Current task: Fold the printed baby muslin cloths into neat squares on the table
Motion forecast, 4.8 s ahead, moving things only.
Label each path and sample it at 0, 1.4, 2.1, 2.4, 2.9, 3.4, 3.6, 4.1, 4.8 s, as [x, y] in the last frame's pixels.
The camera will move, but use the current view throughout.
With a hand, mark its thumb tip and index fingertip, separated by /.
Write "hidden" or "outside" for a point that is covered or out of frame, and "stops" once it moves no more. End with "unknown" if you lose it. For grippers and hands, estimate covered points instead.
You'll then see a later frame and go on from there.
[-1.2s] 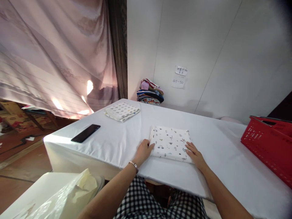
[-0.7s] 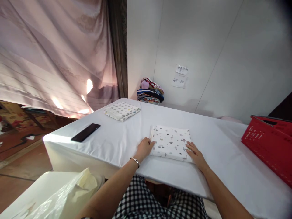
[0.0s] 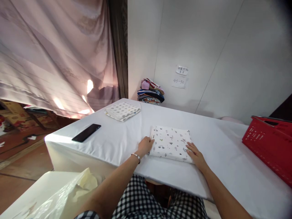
right hand: [187, 150]/[185, 146] [187, 151]/[186, 147] [187, 151]/[186, 146] [187, 151]/[186, 146] [187, 150]/[186, 147] [187, 154]/[184, 150] [190, 152]/[191, 147] stops

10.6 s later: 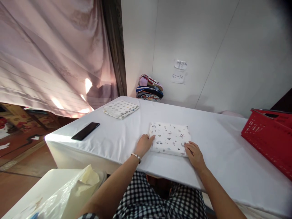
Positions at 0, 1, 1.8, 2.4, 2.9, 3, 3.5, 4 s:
left hand: [153, 136]/[150, 141] [151, 134]/[150, 138] [151, 132]/[150, 137] [152, 130]/[150, 134] [154, 129]/[150, 132] [153, 129]/[150, 132] [153, 125]/[151, 128] [154, 123]/[152, 126]
right hand: [186, 148]/[183, 147] [186, 148]/[184, 145] [187, 141]/[193, 146] [186, 136]/[190, 142] [186, 133]/[189, 139] [186, 134]/[189, 139] [185, 129]/[187, 134] [185, 130]/[188, 136]

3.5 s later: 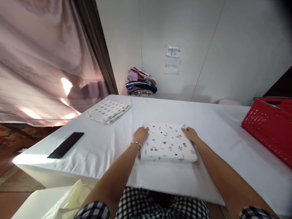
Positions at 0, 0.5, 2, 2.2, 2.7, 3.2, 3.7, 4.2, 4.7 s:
white muslin cloth with small multicolored prints: [167, 142] [168, 143] [169, 144] [168, 144] [169, 145] [169, 143] [168, 143] [174, 142] [173, 141]
left hand: [147, 128]/[145, 131] [148, 124]/[146, 128] [141, 155]/[138, 159] [140, 156]/[137, 160] [142, 153]/[139, 157] [143, 147]/[139, 152] [143, 142]/[139, 145] [151, 141]/[150, 145] [154, 136]/[151, 139]
right hand: [182, 128]/[185, 133] [183, 129]/[186, 135] [187, 133]/[186, 133] [187, 133]/[186, 133] [184, 135]/[185, 133] [184, 135]/[184, 133] [184, 135]/[186, 132] [189, 133]/[190, 129] [183, 137]/[181, 131]

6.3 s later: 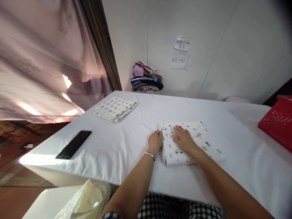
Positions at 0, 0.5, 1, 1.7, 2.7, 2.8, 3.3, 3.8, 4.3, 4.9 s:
left hand: [161, 132]/[161, 136] [161, 131]/[161, 134] [162, 133]/[161, 136] [162, 135]/[161, 141] [163, 152]/[164, 149] [164, 152]/[164, 149] [165, 154]/[165, 149] [164, 155]/[164, 150] [165, 153]/[164, 151] [165, 146]/[162, 149]
right hand: [174, 136]/[173, 128] [168, 135]/[167, 129] [167, 135]/[165, 129] [171, 145]/[168, 138] [167, 162]/[171, 160] [167, 160]/[171, 159] [170, 161]/[170, 161] [169, 161]/[168, 160] [171, 164]/[165, 159] [166, 165]/[165, 150]

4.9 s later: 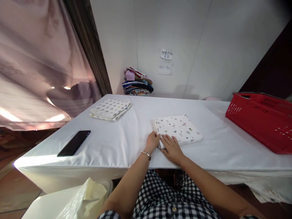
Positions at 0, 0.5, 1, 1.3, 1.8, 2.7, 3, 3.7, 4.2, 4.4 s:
white muslin cloth with small multicolored prints: [176, 130] [176, 129] [173, 131] [173, 132] [174, 132] [178, 127] [181, 98] [171, 128] stops
left hand: [160, 135]/[157, 138] [158, 128]/[156, 131] [157, 127]/[153, 128] [158, 122]/[153, 123] [159, 121]/[152, 121] [159, 118]/[160, 117] [159, 105]/[157, 95] [162, 140]/[161, 139] [161, 140]/[162, 141] [161, 142]/[163, 143]
right hand: [162, 149]/[160, 138] [162, 150]/[159, 139] [192, 135]/[188, 134] [188, 124]/[188, 121] [182, 117]/[183, 119] [196, 110]/[192, 99] [204, 102]/[206, 88] [192, 137]/[186, 136] stops

